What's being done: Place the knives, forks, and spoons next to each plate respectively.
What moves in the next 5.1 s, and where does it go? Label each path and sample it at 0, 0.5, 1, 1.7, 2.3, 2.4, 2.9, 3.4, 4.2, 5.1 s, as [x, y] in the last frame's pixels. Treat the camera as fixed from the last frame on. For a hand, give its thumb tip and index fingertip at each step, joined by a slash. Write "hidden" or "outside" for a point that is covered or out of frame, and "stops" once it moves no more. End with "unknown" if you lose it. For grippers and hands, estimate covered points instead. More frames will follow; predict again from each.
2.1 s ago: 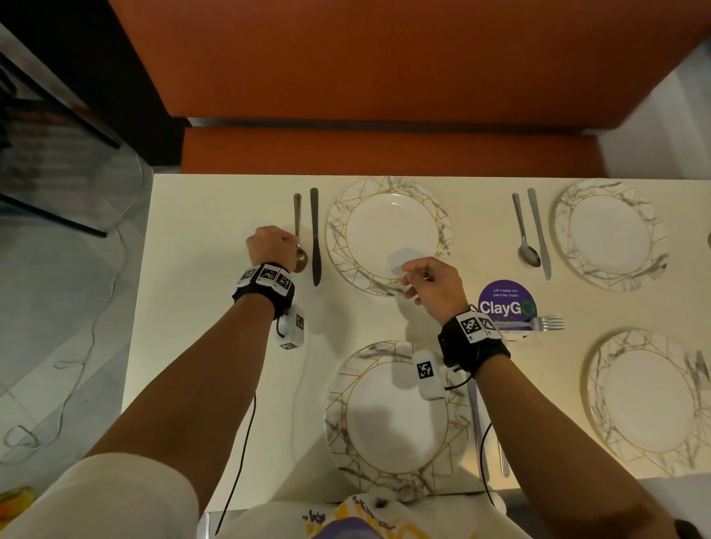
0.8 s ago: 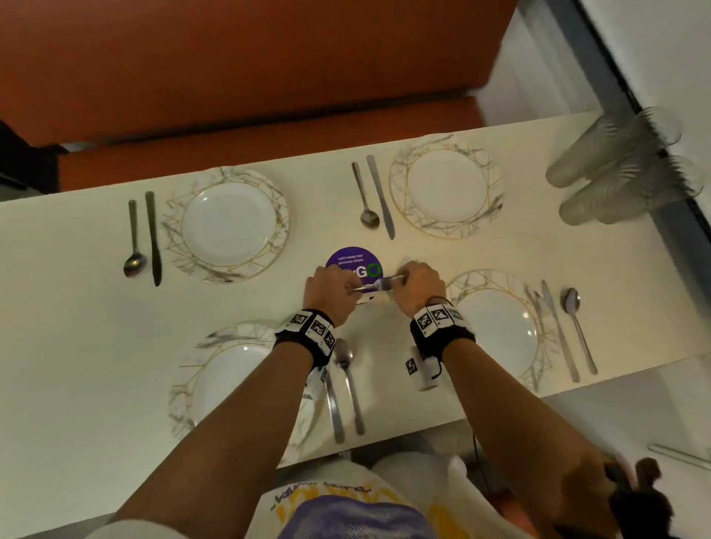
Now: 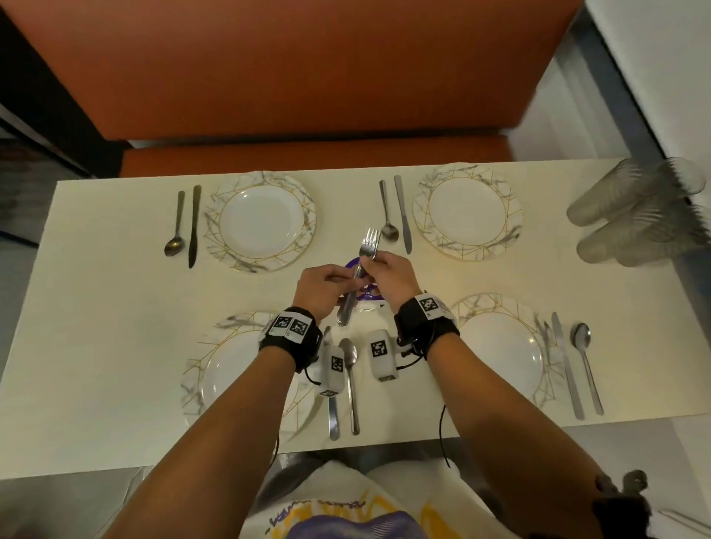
bunch of silver forks: [358, 276] [280, 336] [228, 371] [234, 378] [239, 386] [242, 385] [320, 367] [451, 330] [481, 358] [490, 372]
silver fork: hidden hidden [195, 351] [186, 381] [181, 386] [179, 388] [171, 384] stops
silver fork: hidden hidden hidden hidden hidden hidden hidden hidden [414, 362] [425, 373]
left hand: [364, 285]/[355, 279] [287, 337]/[284, 333] [182, 359]/[185, 360] [173, 393]/[171, 396] [168, 387]/[161, 397] [158, 382]/[153, 383] [320, 354]/[312, 346] [443, 331]/[436, 318] [408, 367]/[419, 369] [419, 362]/[419, 377]
right hand: [365, 259]/[361, 260] [290, 315]/[292, 308] [243, 345]/[238, 338] [249, 351]/[246, 344] [255, 358]/[250, 352] [256, 357]/[253, 349] [330, 336]/[327, 330] [444, 311]/[442, 300] [476, 329]/[470, 331] [487, 343]/[481, 344]

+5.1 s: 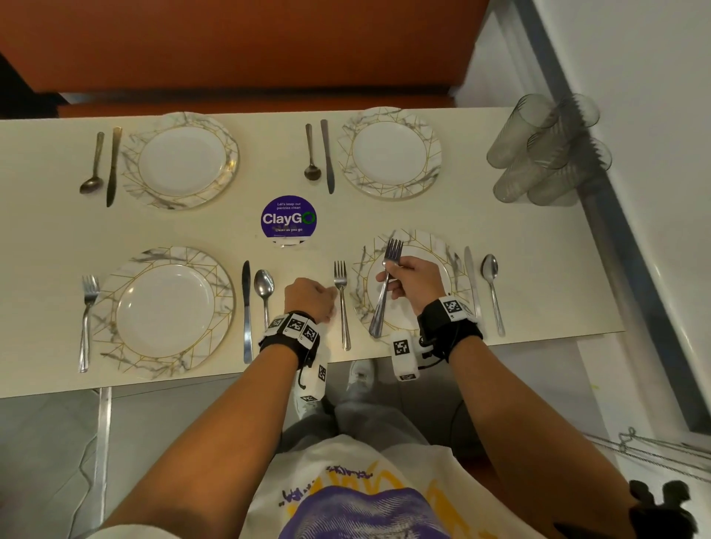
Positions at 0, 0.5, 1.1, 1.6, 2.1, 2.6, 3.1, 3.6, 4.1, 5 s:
bunch of silver forks: [384, 287] [364, 253] [362, 192] hidden hidden hidden hidden hidden hidden hidden
silver fork: hidden hidden hidden [438, 143] [450, 152] [446, 147] stops
silver fork: hidden hidden hidden [422, 151] [407, 159] [404, 159] [401, 162] [399, 161] [352, 163] [250, 154]
left hand: [332, 290]/[332, 304] [357, 269]/[358, 268] [356, 181]/[353, 178] [427, 124]/[423, 130] [402, 140]/[410, 139] [400, 143]/[407, 141] [395, 145]/[401, 143] [392, 146]/[397, 142] [342, 152]/[344, 149] [212, 218]/[221, 216]
right hand: [389, 266]/[385, 268] [376, 233]/[374, 230] [387, 214]/[388, 213] [440, 160]/[441, 158] [455, 160]/[451, 163] [453, 155]/[449, 160] [451, 152]/[448, 160] [457, 135]/[453, 137] [357, 173]/[356, 170] [257, 163]/[255, 166]

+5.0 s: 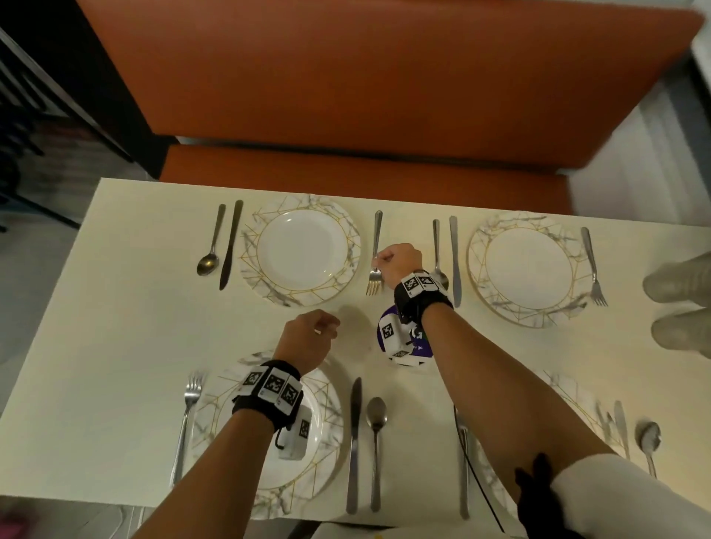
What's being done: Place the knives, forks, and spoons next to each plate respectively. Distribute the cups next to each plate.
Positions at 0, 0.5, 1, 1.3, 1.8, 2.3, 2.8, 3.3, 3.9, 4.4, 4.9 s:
ribbed clear glass: [682, 331] [682, 331] [682, 331] [682, 331] [682, 331] [682, 331] [682, 331] [692, 314] [678, 319] [481, 283] [263, 290]
ribbed clear glass: outside outside outside outside outside outside outside outside outside [555, 306] [354, 311]
left hand: [330, 327]/[340, 325] [335, 320]/[343, 317] [334, 321]/[343, 319] [333, 320]/[342, 318] [330, 322]/[341, 318] [368, 311]/[378, 310] [640, 305]/[645, 304] outside outside [555, 321]/[524, 260] [282, 316]/[246, 269]
right hand: [380, 261]/[375, 263] [366, 258]/[373, 261] [366, 261]/[373, 265] [367, 261]/[372, 265] [368, 262]/[374, 266] [408, 267]/[401, 273] [690, 309]/[676, 300] outside outside [576, 330]/[596, 274] [352, 347]/[354, 281]

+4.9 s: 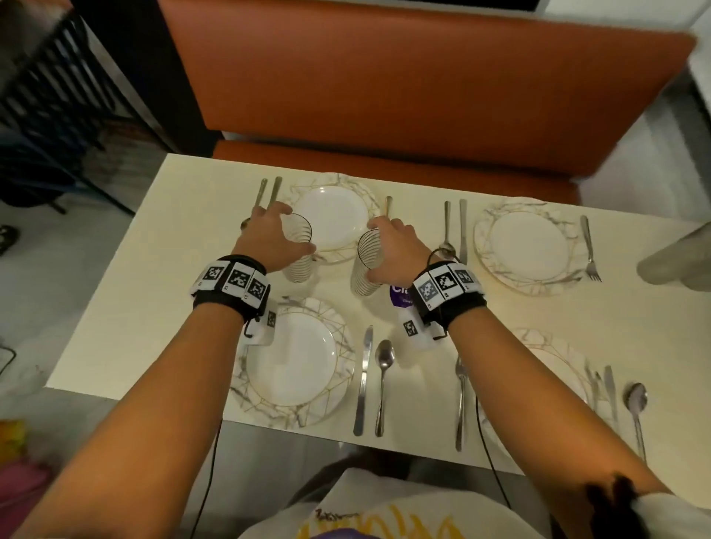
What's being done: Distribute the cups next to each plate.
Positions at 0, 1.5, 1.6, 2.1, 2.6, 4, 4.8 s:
ribbed clear glass: [294, 246] [259, 249] stops
ribbed clear glass: [371, 260] [357, 289] stops
ribbed clear glass: [673, 259] [673, 259] [673, 259] [673, 259] [684, 249] [502, 272] [488, 277]
ribbed clear glass: [700, 272] [700, 272] [700, 272] [700, 272] outside [599, 314] [603, 321]
left hand: [314, 249]/[287, 213] [364, 218]/[351, 191] [415, 216]/[407, 191] [687, 237]/[679, 212] outside [542, 293]/[524, 241] [523, 305]/[504, 251]
right hand: [368, 278]/[374, 228] [410, 264]/[419, 236] [461, 254]/[467, 234] outside outside [620, 334]/[641, 288] [637, 347]/[645, 302]

